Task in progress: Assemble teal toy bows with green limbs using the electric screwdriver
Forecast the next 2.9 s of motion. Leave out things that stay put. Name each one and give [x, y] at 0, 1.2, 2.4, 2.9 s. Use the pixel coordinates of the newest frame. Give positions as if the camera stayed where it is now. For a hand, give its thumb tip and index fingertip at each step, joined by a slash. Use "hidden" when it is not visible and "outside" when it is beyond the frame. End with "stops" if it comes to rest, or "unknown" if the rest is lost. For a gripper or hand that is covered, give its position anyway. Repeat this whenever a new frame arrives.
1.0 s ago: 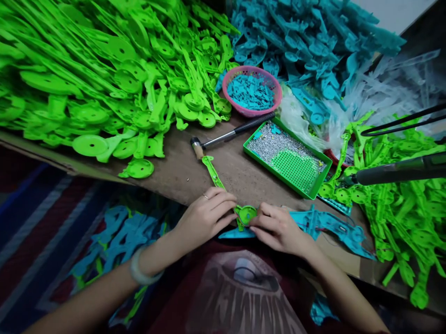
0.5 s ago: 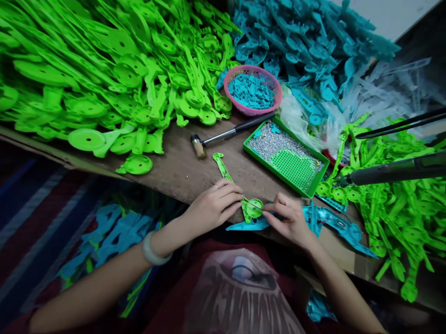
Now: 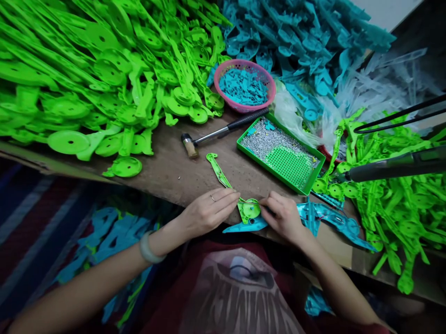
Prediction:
teal toy bow body: [308, 213] [322, 228] [340, 237] [339, 235]
green limb base half: [226, 184] [236, 181] [240, 181] [241, 183]
left hand: [229, 208]/[240, 203] [252, 213]/[257, 209] [268, 218]/[271, 214] [269, 220]/[272, 217]
right hand: [261, 205]/[259, 208] [268, 210]/[268, 214] [287, 218]/[279, 220] [283, 217]/[275, 209]

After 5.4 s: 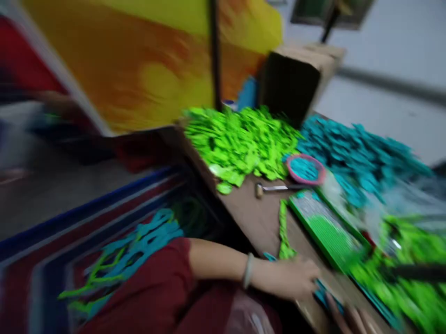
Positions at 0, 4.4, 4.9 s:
teal toy bow body: [325, 295] [313, 280] [313, 280]
left hand: [311, 294]/[309, 290] [316, 106]/[315, 93] [297, 111]/[296, 102]

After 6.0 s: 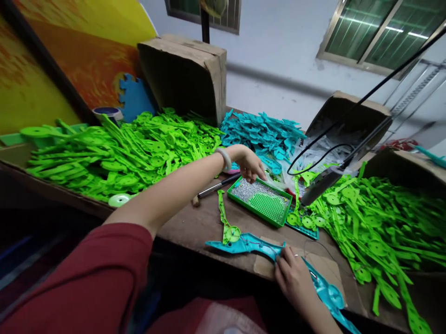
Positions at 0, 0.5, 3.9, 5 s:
teal toy bow body: [280, 252] [283, 254] [272, 258] [272, 258]
green limb base half: [224, 221] [224, 221] hidden [226, 235]
clear plastic blade: hidden hidden [220, 226] [221, 237]
left hand: [263, 173]/[256, 171] [267, 241]/[267, 239] [156, 251]/[160, 243] [226, 227]/[220, 233]
right hand: [279, 262]/[276, 266] [296, 262]/[293, 250] [213, 249]/[212, 230] [232, 269]/[229, 235]

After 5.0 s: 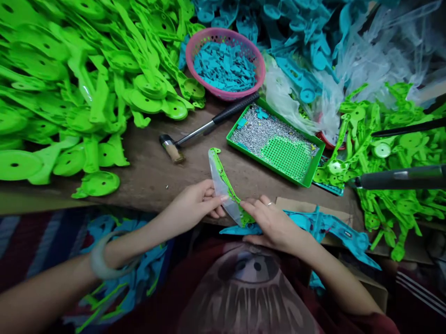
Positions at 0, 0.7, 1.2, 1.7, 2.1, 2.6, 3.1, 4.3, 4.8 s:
green limb piece with disc end: hidden hidden hidden hidden outside [183, 153] hidden hidden hidden
green limb cover half: hidden hidden hidden hidden hidden hidden hidden [83, 181] [228, 182]
left hand: [232, 199]/[223, 201] [205, 167]/[197, 180] unknown
right hand: [245, 239]/[238, 205] [242, 249]/[235, 203] [139, 19]/[156, 24] [142, 38]/[158, 34] outside [199, 193]/[199, 165] [222, 121]/[227, 112] [179, 249]/[162, 229] [239, 240]/[241, 211]

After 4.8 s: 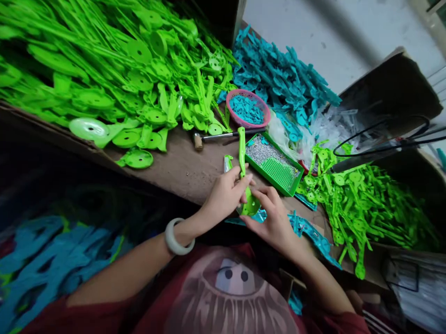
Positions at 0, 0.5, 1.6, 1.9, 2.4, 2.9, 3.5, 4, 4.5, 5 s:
green limb cover half: [243, 172] [245, 190] [257, 186] [253, 186] [249, 190] [240, 192] [242, 195] [239, 191] stops
grey electric screwdriver: [362, 160] [362, 160] [362, 160] [362, 160] [362, 160] [362, 160] [362, 160] [354, 163] [348, 148] [313, 149]
left hand: [250, 176]/[251, 170] [223, 192]/[233, 190] [243, 204]/[247, 203] [242, 207]/[245, 205] [247, 225]/[256, 217] [248, 225]/[256, 216] [247, 227]/[255, 217] [273, 183]/[274, 175] [273, 173]/[272, 174] [252, 187]/[263, 185]
right hand: [242, 217]/[248, 193] [242, 218]/[243, 201] [255, 219]/[255, 201] [252, 219]/[252, 201] [259, 221]/[252, 199] [261, 189]/[258, 194] [207, 166]/[227, 183] [351, 180]/[352, 169] [319, 155]/[318, 148] [291, 153]/[289, 149]

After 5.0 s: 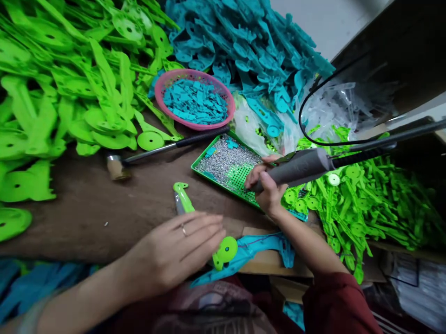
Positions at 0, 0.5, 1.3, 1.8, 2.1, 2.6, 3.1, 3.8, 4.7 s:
grey electric screwdriver: [294, 170] [342, 159] [318, 152] [291, 146] [294, 149] [284, 180] [258, 255] [272, 152] hidden
right hand: [262, 173]/[261, 161] [298, 158]/[296, 149] [283, 151]/[286, 140] [267, 146]/[266, 141] [273, 144]/[274, 140] unknown

